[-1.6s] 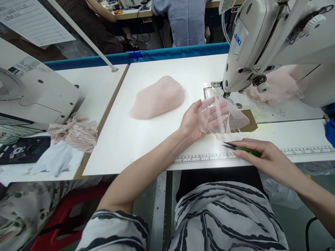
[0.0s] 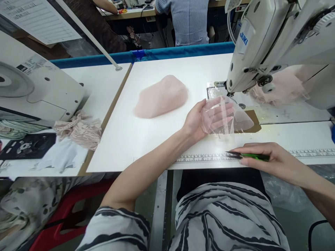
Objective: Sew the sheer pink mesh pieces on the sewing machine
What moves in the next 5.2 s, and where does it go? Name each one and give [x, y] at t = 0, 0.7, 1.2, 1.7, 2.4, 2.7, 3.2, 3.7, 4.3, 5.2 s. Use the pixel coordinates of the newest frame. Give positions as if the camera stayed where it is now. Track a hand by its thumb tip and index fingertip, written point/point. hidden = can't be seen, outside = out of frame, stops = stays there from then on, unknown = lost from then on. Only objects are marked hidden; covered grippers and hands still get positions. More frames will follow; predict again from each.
sheer pink mesh piece: [225, 116] [232, 145] [241, 150] [231, 153] [230, 155] [234, 149] [226, 132] [230, 125] [230, 128] [232, 127]
green thread snips: [249, 156] [295, 130] stops
left hand: [206, 100]/[224, 97] [238, 153]/[236, 139] [238, 117]/[233, 125] [255, 137]/[241, 138] [231, 135]/[232, 137] [237, 121]/[236, 129] [220, 111]/[225, 114] [233, 113]/[218, 117] [232, 115]/[233, 112] [233, 118]/[238, 112]
right hand: [241, 160]/[231, 152] [258, 142]/[251, 123] [255, 162]/[256, 183] [249, 135]/[241, 125] [248, 138]/[242, 139] [245, 131]/[240, 132] [235, 121]/[236, 123] [235, 114]/[234, 117] [239, 114]/[237, 110] [245, 118]/[238, 117]

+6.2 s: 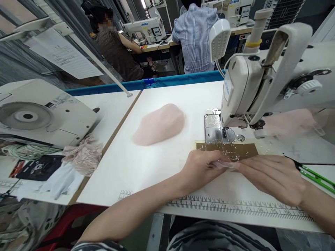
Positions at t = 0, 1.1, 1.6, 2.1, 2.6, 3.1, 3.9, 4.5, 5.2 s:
sheer pink mesh piece: [224, 177] [227, 158] [227, 157] [227, 156] [228, 155] [228, 153] [227, 152] [223, 149] [228, 146]
left hand: [234, 167]/[230, 166] [225, 155]/[228, 148] [224, 151]/[228, 142] [226, 154]/[229, 144] [226, 153]/[228, 142] [225, 153]/[228, 142] [224, 152]/[227, 139] [217, 176]/[220, 174] [218, 154]/[226, 137]
right hand: [243, 170]/[231, 171] [236, 145]/[230, 142] [236, 147]/[233, 141] [235, 147]/[232, 142] [235, 147]/[232, 142] [235, 147]/[232, 142] [237, 145]/[232, 139] [245, 160]/[235, 161] [243, 145]/[239, 145]

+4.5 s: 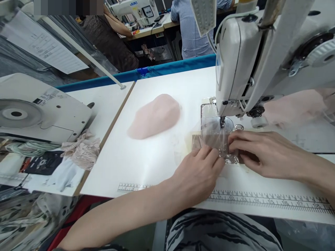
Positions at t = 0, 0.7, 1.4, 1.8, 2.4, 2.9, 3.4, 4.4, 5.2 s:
sheer pink mesh piece: [219, 141] [224, 138] [220, 136] [218, 138] [217, 135] [219, 137] [219, 130] [221, 133] [220, 127]
left hand: [213, 169]/[215, 167] [214, 146]/[223, 127] [211, 143]/[206, 149] [213, 150]/[226, 147] [216, 156]/[226, 146] [215, 150]/[225, 140] [213, 141]/[225, 129] [215, 147]/[222, 137] [213, 141]/[222, 132]
right hand: [242, 152]/[232, 153] [240, 136]/[235, 136] [237, 134]/[232, 136] [238, 144]/[235, 150] [237, 148]/[229, 151] [236, 142]/[231, 146] [237, 132]/[228, 135] [235, 139]/[227, 140] [237, 136]/[226, 137]

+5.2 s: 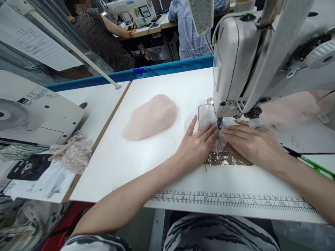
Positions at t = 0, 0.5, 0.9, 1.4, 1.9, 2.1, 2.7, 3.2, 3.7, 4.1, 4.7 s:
sheer pink mesh piece: [218, 128] [217, 127] [215, 126] [215, 126] [215, 144] [217, 145] [222, 138] [223, 135] [222, 134] [223, 133] [222, 131]
left hand: [211, 142]/[219, 133] [210, 139]/[218, 130] [211, 138]/[219, 129] [223, 154]/[214, 130] [208, 136]/[216, 132] [203, 133]/[216, 132] [211, 143]/[223, 137] [213, 146]/[223, 137] stops
right hand: [234, 137]/[223, 138] [235, 135]/[223, 136] [233, 135]/[223, 134] [240, 134]/[222, 130] [230, 146]/[215, 143] [234, 147]/[224, 149] [231, 139]/[227, 127] [230, 135]/[225, 124] [230, 134]/[226, 128] [231, 135]/[226, 127] [233, 145]/[225, 144]

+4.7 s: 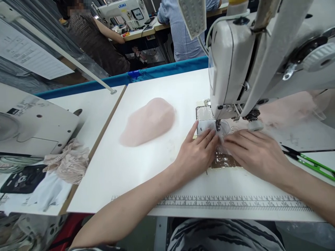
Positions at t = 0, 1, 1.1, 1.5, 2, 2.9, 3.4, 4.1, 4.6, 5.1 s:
sheer pink mesh piece: [221, 132] [221, 133] [221, 132] [221, 131] [220, 129] [219, 126] [236, 167] [193, 189] [180, 207] [142, 163]
left hand: [214, 148]/[221, 137] [216, 146]/[220, 136] [217, 145]/[219, 135] [220, 151]/[221, 140] [219, 149]/[219, 135] [221, 141]/[216, 126] [221, 152]/[220, 154] [203, 208]/[198, 193] [159, 165]/[172, 140] [112, 134]/[121, 137]
right hand: [233, 146]/[225, 146] [232, 144]/[225, 147] [231, 143]/[225, 144] [229, 146]/[223, 145] [227, 146]/[223, 141] [232, 137]/[224, 128] [249, 167]/[247, 168] [211, 151]/[207, 154] [180, 180]/[173, 158] [162, 147]/[156, 121]

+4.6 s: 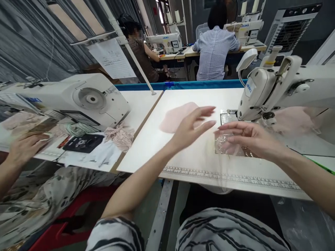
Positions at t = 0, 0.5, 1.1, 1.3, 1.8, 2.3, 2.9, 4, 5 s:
sheer pink mesh piece: [221, 159] [190, 137] [189, 115] [188, 111] [185, 108] [187, 115] [191, 108] [185, 115] [182, 118]
left hand: [218, 127]/[223, 118] [181, 112]/[180, 117] [183, 98]/[183, 100] [176, 102]/[177, 94] [173, 103]/[177, 96] [180, 117]/[184, 104] [183, 119]/[189, 105] [175, 119]/[179, 105] [174, 121]/[174, 111]
right hand: [226, 139]/[217, 132] [207, 127]/[202, 112] [200, 109]/[196, 96] [199, 105]/[192, 89] [199, 105]/[194, 89] [202, 117]/[198, 99] [205, 115]/[203, 87] [200, 112]/[195, 95] [211, 127]/[201, 126]

